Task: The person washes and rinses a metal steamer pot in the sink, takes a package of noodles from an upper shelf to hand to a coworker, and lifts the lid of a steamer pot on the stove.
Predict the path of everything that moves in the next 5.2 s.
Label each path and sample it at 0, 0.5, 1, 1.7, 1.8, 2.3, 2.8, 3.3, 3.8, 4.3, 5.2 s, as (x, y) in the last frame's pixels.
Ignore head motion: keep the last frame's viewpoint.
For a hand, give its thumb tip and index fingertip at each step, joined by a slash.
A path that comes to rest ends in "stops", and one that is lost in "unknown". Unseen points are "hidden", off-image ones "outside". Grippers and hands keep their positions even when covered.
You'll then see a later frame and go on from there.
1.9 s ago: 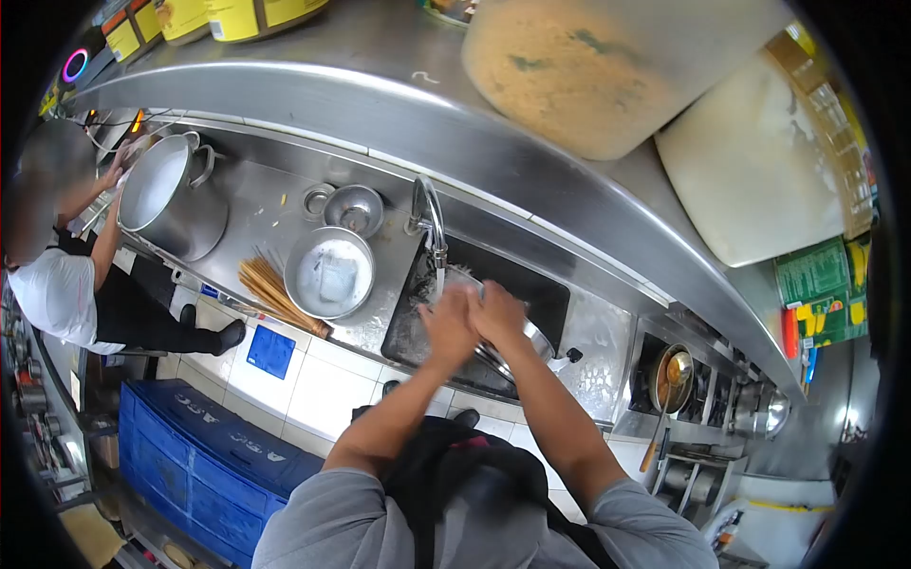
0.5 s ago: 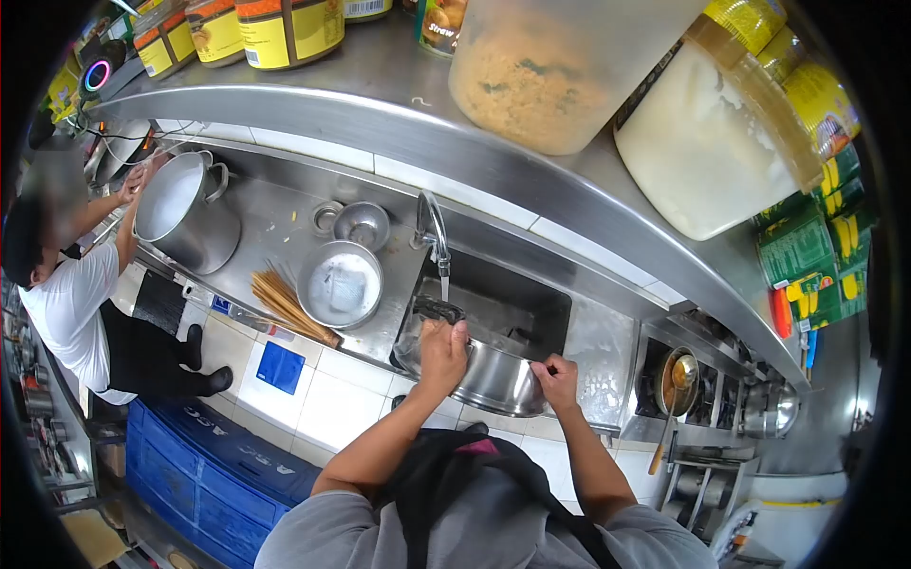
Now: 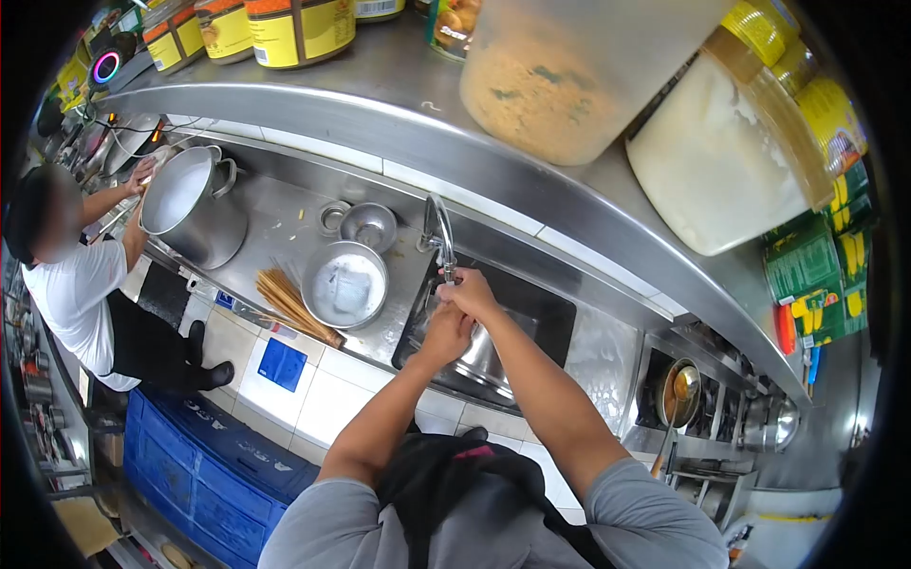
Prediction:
perforated metal steamer pot: (484, 356) (462, 339) (479, 336) (496, 341) (492, 338) (501, 338) (493, 339) (494, 353) (499, 358) (496, 357) (477, 350)
left hand: (469, 313)/(472, 309) (419, 325)/(408, 309) (429, 305)/(428, 289) (461, 308)/(444, 280) (445, 299)/(433, 283) (471, 325)/(479, 322) (443, 284)/(441, 274) (499, 343)/(499, 314) (478, 300)/(488, 291) (499, 318)/(499, 314) (444, 327)/(419, 321)
right hand: (438, 283)/(445, 272) (425, 278)/(421, 274) (452, 263)/(443, 263) (461, 288)/(470, 290) (469, 285)/(478, 286) (480, 273)/(486, 272) (540, 350)/(538, 330) (556, 380)/(559, 370) (552, 377)/(557, 370) (521, 355)/(524, 328) (461, 291)/(468, 294)

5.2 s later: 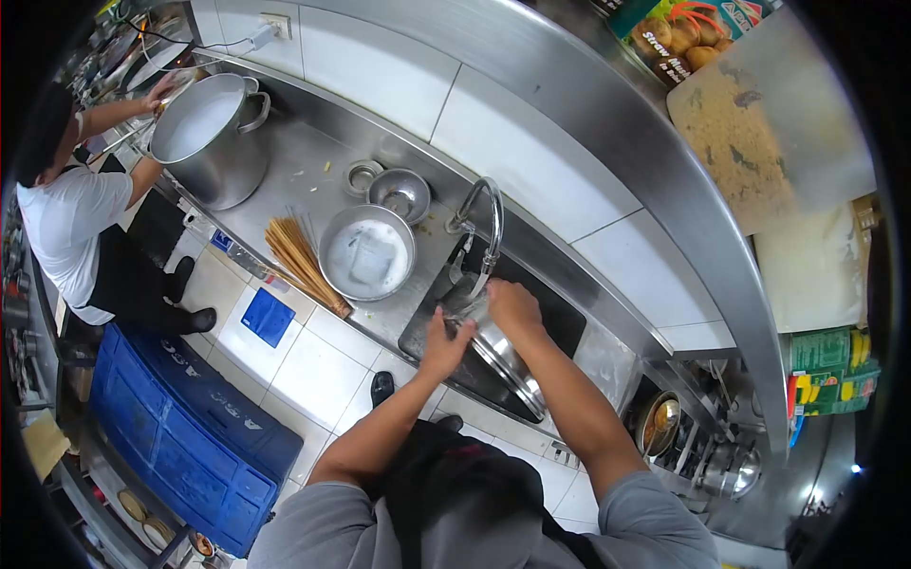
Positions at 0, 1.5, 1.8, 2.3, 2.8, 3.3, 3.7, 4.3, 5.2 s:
perforated metal steamer pot: (494, 349) (484, 335) (492, 341) (501, 341) (520, 336) (536, 349) (509, 373) (509, 394) (558, 355)
left hand: (465, 319)/(437, 306) (444, 344)/(435, 318) (438, 319)/(434, 301) (484, 335)/(458, 313) (460, 273)/(461, 267) (472, 339)/(489, 335) (474, 282)/(475, 299) (434, 363)/(435, 327) (450, 318)/(463, 311)
right hand: (491, 285)/(496, 289) (458, 253)/(467, 254) (487, 255)/(488, 256) (492, 255)/(495, 260) (572, 359)/(585, 357) (628, 418)/(631, 401) (560, 442)/(561, 430) (549, 491)/(540, 469) (636, 271)/(644, 279)

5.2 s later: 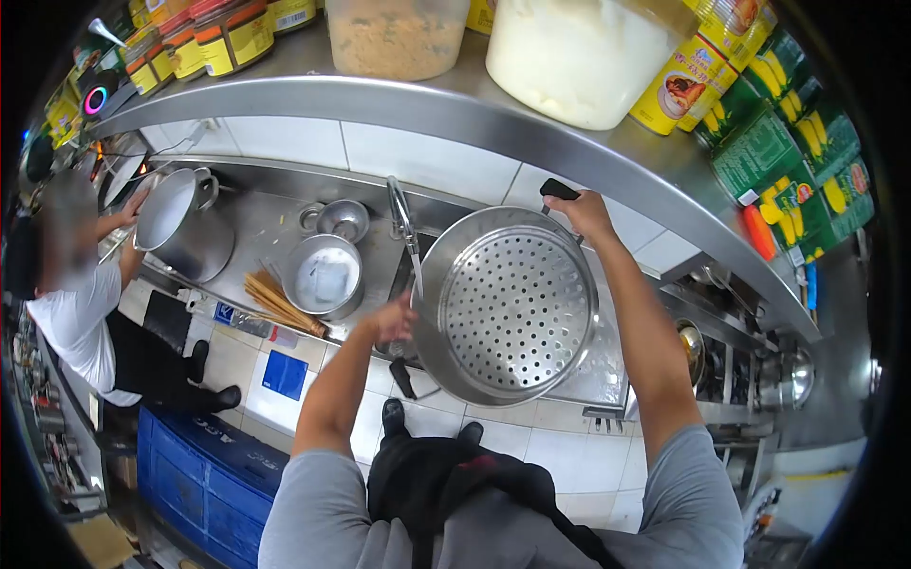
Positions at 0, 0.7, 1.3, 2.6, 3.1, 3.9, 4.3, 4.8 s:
perforated metal steamer pot: (505, 304) (485, 295) (484, 298) (489, 297) (489, 288) (458, 293) (468, 301) (472, 316)
left hand: (411, 310)/(424, 301) (433, 293)/(443, 269) (455, 377)/(470, 370) (452, 279)/(440, 282) (443, 255)/(429, 276) (397, 261)/(404, 264) (433, 253)/(432, 273) (433, 262)/(425, 278)
right hand: (546, 197)/(563, 204) (542, 287)/(548, 293) (556, 326)/(556, 330) (497, 217)/(488, 224) (407, 296)/(402, 285) (411, 282)/(396, 265) (438, 242)/(456, 223) (544, 272)/(549, 281)

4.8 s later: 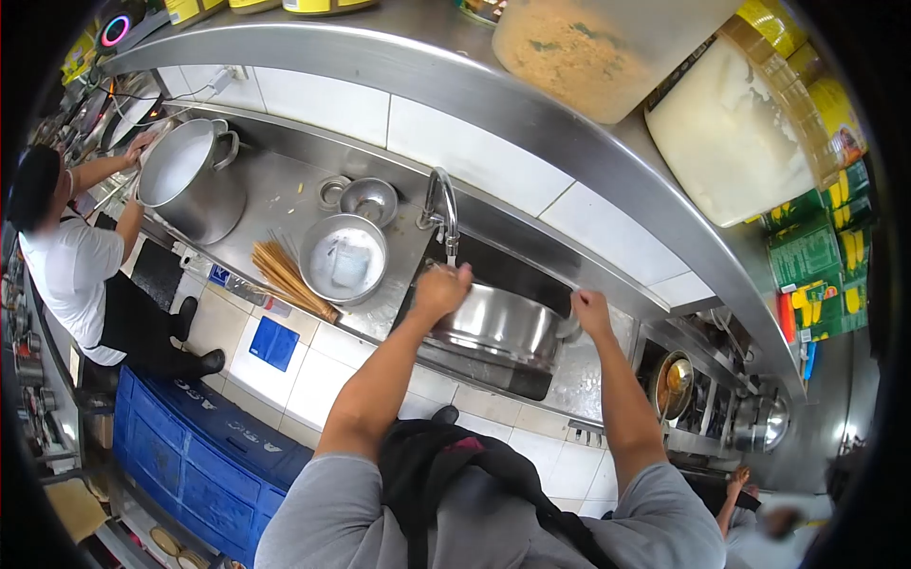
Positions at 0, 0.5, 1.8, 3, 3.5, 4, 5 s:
perforated metal steamer pot: (495, 324) (484, 323) (478, 345) (488, 330) (502, 313) (549, 338) (572, 346)
left hand: (467, 264)/(454, 278) (459, 272)/(456, 266) (441, 298)/(437, 279) (412, 326)/(411, 305) (438, 244)/(449, 243) (467, 291)/(488, 295) (432, 209)/(443, 209)
right hand: (571, 292)/(573, 301) (503, 282)/(508, 293) (530, 339)/(542, 350) (485, 287)/(493, 282) (583, 346)/(576, 331) (637, 399)/(635, 376) (643, 435)/(647, 411)

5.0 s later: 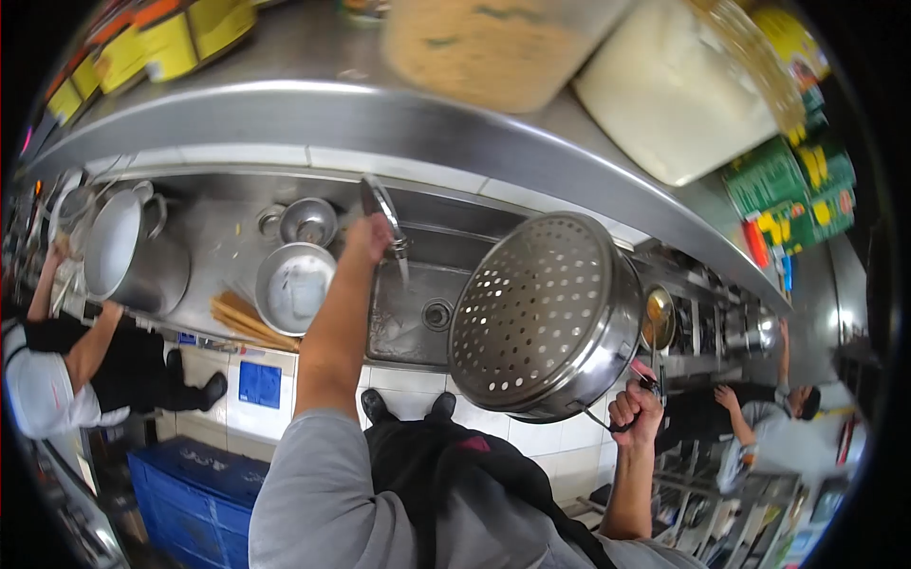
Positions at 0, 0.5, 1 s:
perforated metal steamer pot: (545, 316) (540, 358) (487, 489)
left hand: (371, 213)/(382, 209) (379, 202)/(393, 200) (348, 484)/(347, 478)
right hand: (638, 384)/(636, 360) (621, 432)/(620, 404) (632, 478)/(618, 451)

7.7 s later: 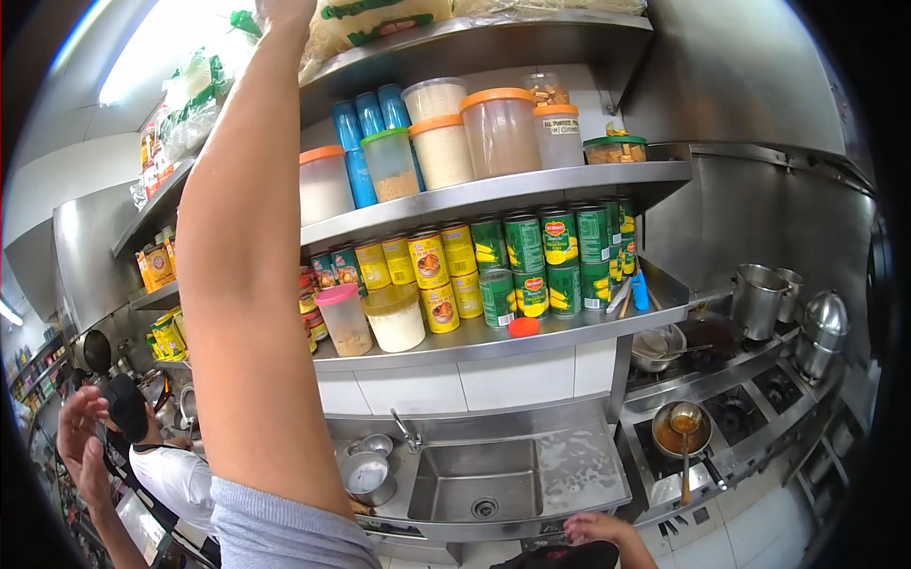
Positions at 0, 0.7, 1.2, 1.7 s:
clear plastic package of noodles: (373, 21) (338, 116) (394, 237) hidden
left hand: outside (218, 160)/(218, 134) (270, 526)/(397, 539) unknown
right hand: (572, 525)/(567, 524) (506, 89)/(421, 111) (456, 221)/(407, 180) unknown

